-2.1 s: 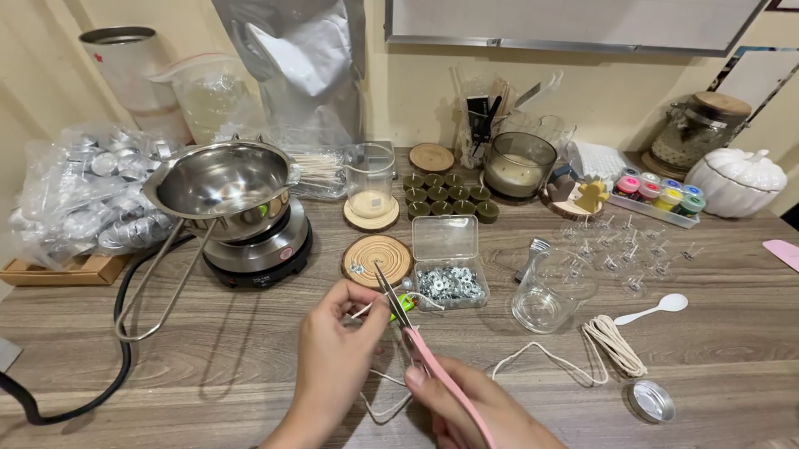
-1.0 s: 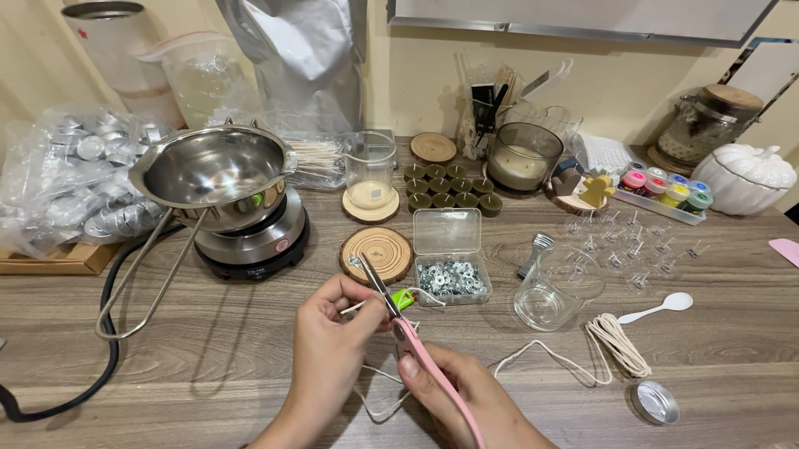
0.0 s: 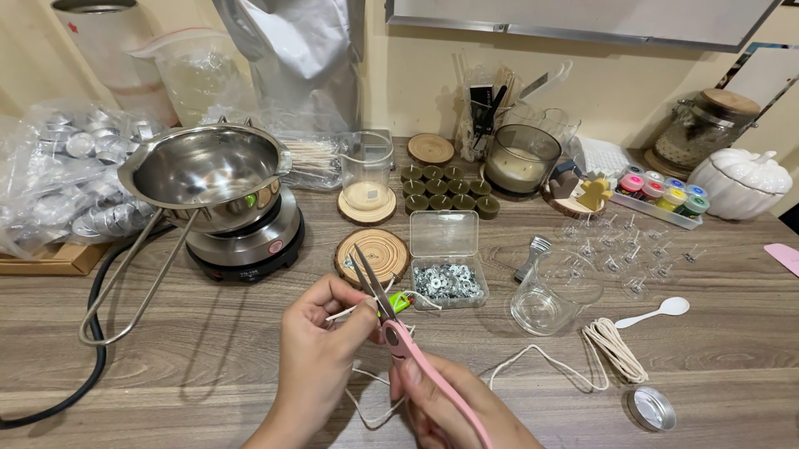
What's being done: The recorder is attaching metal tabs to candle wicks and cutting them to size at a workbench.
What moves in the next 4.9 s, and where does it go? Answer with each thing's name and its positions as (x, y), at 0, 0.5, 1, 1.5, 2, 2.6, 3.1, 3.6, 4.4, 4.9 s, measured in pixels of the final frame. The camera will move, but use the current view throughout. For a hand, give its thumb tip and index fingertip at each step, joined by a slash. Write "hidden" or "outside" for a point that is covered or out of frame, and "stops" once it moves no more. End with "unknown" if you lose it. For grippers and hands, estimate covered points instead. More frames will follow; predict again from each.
pink-handled scissors: (407, 349) (419, 332) (458, 266) (477, 270) (476, 257) (474, 259) (697, 273) (676, 378) (682, 380) (682, 380)
green lighter: (396, 303) (396, 303) (396, 303) (396, 303) (396, 303) (396, 303) (396, 303) (396, 303) (396, 303) (353, 306)
short white wick piece: (343, 313) (335, 311) (336, 317) (337, 330) (337, 342) (337, 342) (354, 343) (368, 346) (387, 291) (394, 285)
metal wick tab with short wick: hidden hidden (386, 347) (383, 340) (363, 253) (339, 249) stops
left hand: (373, 307)/(369, 309) (363, 304)/(361, 307) (356, 303)/(354, 309) (381, 363)/(372, 346) (344, 258)/(336, 257) (332, 229)/(324, 223) (342, 348)/(337, 331) (355, 344)/(346, 340) (383, 296)/(386, 287) (332, 300)/(345, 292)
right hand: (406, 368)/(396, 405) (414, 355)/(397, 385) (444, 264)/(430, 297) (456, 277)/(448, 299) (450, 278)/(446, 295) (444, 281)/(442, 287) (654, 304)/(688, 278) (701, 410)/(700, 378) (433, 318)/(440, 305) (437, 288)/(443, 280)

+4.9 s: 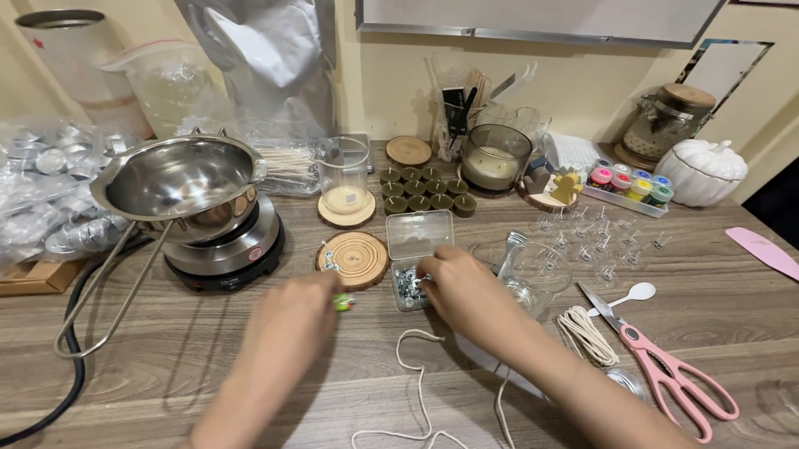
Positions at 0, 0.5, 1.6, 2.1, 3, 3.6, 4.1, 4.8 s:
green lighter: (341, 302) (299, 276) (299, 276) (299, 276) (299, 276) (299, 276) (299, 276) (324, 296)
short white wick piece: (380, 281) (387, 274) (392, 263) (395, 263) (393, 277) (401, 273) (402, 271) (409, 276)
round metal wick tab: hidden (435, 267) (377, 270) (383, 263) (382, 271) (391, 272) stops
left hand: (321, 300)/(333, 291) (382, 286)/(380, 272) (377, 285)/(380, 266) (373, 276)/(377, 266) (378, 281)/(379, 269) (375, 279)/(382, 267) (377, 280)/(383, 266) (344, 308)/(330, 287)
right hand: (422, 283)/(428, 276) (418, 273)/(422, 271) (416, 262)/(408, 259) (422, 266)/(417, 260) (403, 286)/(409, 283) (405, 275)/(410, 266) (398, 276)/(403, 256) (396, 283)/(394, 271)

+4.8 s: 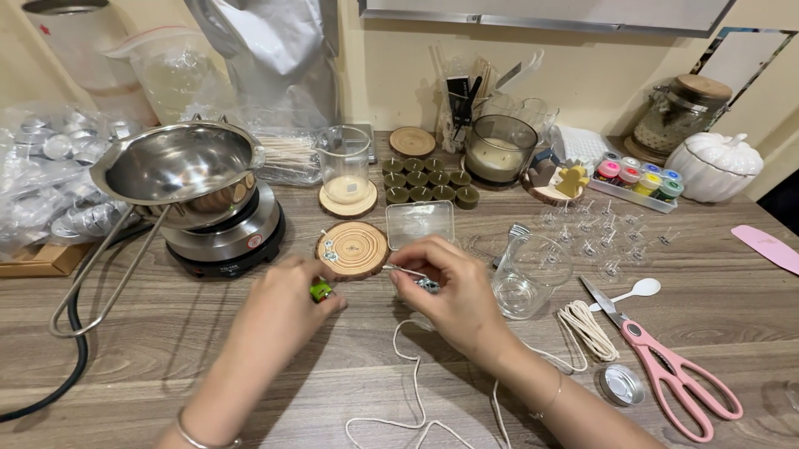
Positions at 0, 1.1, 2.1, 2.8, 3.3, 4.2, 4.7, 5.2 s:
pink-handled scissors: (653, 349) (653, 349) (653, 349) (653, 349) (653, 349) (653, 349) (641, 345) (548, 340)
green lighter: (321, 289) outside stops
short white wick piece: (407, 271) (400, 268) (403, 271) (392, 269) (382, 270) (375, 265) (378, 258) (365, 248)
round metal wick tab: (387, 266) (382, 264) (388, 273) (390, 268) (390, 269) (396, 259) (390, 252) (380, 243)
left hand: (343, 302)/(329, 281) (100, 427)/(95, 404) (381, 283)/(386, 259) (373, 279)/(368, 263) (372, 279)/(373, 270) (369, 279)/(370, 268) (365, 271)/(366, 262) (355, 260)/(357, 251)
right hand: (395, 277)/(393, 266) (390, 275)/(388, 262) (395, 282)/(394, 262) (396, 279)/(395, 261) (399, 279)/(397, 264) (527, 277)/(529, 257) (661, 383)/(666, 349) unknown

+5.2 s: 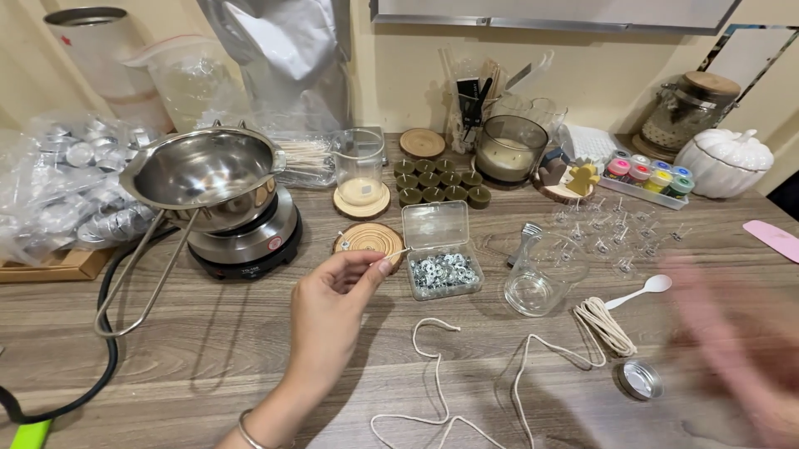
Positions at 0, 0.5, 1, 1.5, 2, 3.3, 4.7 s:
pink-handled scissors: (576, 345) (426, 335) (419, 323) (423, 320) stops
short white wick piece: (393, 254) (381, 264) (380, 275) (386, 271) (388, 271) (391, 271) (396, 271)
left hand: (385, 266)/(385, 257) (375, 271)/(380, 265) (377, 280)/(378, 276) (388, 287)/(381, 270) (391, 284)/(382, 277) (396, 288)/(388, 272) (385, 282)/(388, 279)

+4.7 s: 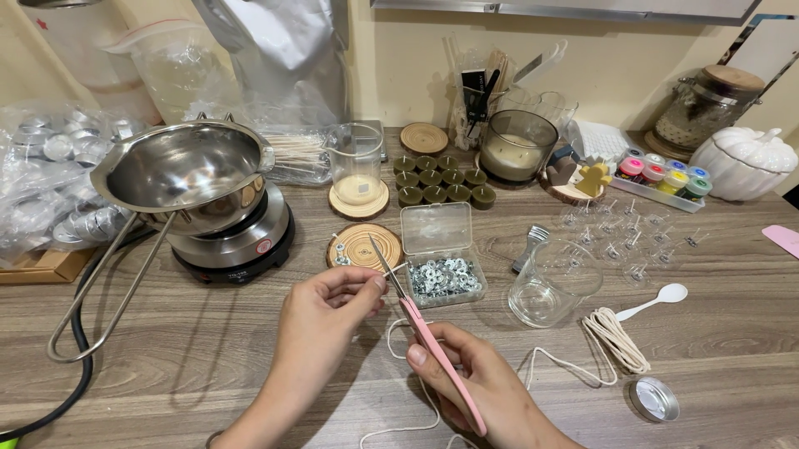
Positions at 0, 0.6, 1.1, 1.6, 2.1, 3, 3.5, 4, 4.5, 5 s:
pink-handled scissors: (423, 331) (424, 330) (424, 329) (423, 329) (425, 328) (424, 329) (421, 330) (420, 328) (412, 321) (412, 318)
short white wick piece: (391, 272) (385, 273) (387, 272) (385, 273) (389, 270) (382, 274) (390, 268) (391, 272) (374, 282) (363, 316)
round metal wick tab: (407, 263) (409, 261) (409, 260) (408, 260) (410, 259) (406, 262) (407, 259) (407, 262) (394, 269) (386, 267)
left hand: (379, 285)/(382, 280) (366, 282)/(381, 276) (363, 275)/(377, 272) (353, 268)/(371, 267) (370, 278)/(385, 272) (385, 289)/(381, 285) (377, 285)/(383, 281) (380, 288)/(384, 283) (370, 286)/(375, 284) (366, 307)/(359, 315)
right hand: (411, 352)/(404, 349) (412, 353)/(407, 348) (412, 352)/(408, 348) (412, 353)/(408, 346) (413, 350)/(407, 344) (412, 351)/(406, 348) (409, 356)/(406, 349) (407, 354)/(402, 347) (401, 337)/(412, 380) (414, 325)/(392, 351)

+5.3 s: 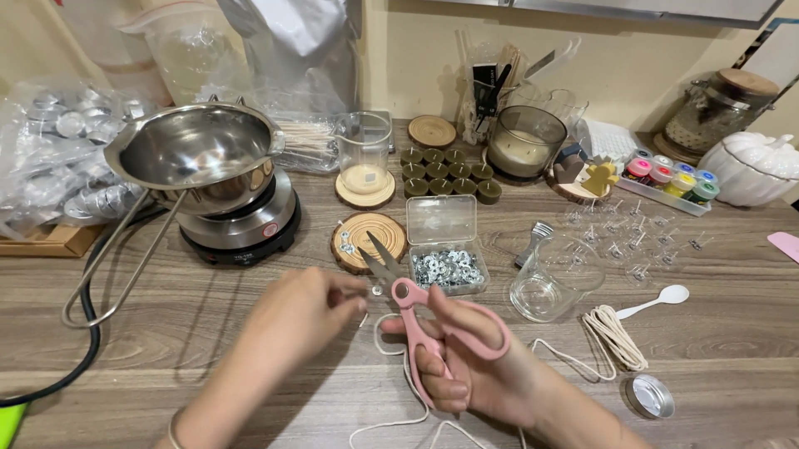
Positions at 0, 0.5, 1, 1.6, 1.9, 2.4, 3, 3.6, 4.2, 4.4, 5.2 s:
pink-handled scissors: (422, 314) (467, 280) (466, 275) (464, 274) (449, 287) (450, 331) (436, 345) (201, 393) hidden hidden hidden
short white wick piece: (363, 321) (363, 321) (363, 321) (363, 321) (363, 321) (353, 318) (422, 280) (558, 252) (512, 246) (512, 254) hidden
round metal wick tab: (376, 291) (358, 293) (344, 224) (344, 225) (348, 232) (348, 232) (348, 232) hidden hidden hidden hidden
left hand: (364, 305)/(361, 296) (354, 306)/(349, 300) (334, 222)/(334, 220) (340, 218)/(349, 206) (342, 232)/(343, 219) (352, 319)/(356, 310) (400, 288)/(395, 274) (537, 268)/(533, 252) (487, 245)/(484, 231) (488, 230)/(485, 218) (492, 223)/(489, 213)
right hand: (438, 291)/(387, 332) (474, 267)/(422, 288) (471, 269)/(422, 284) (463, 274)/(419, 285) (434, 310)/(438, 286) (449, 346)/(439, 309) (449, 353)/(437, 330) (552, 257)/(537, 249) (504, 252)/(498, 245) (514, 259)/(512, 255) (501, 288)/(500, 286)

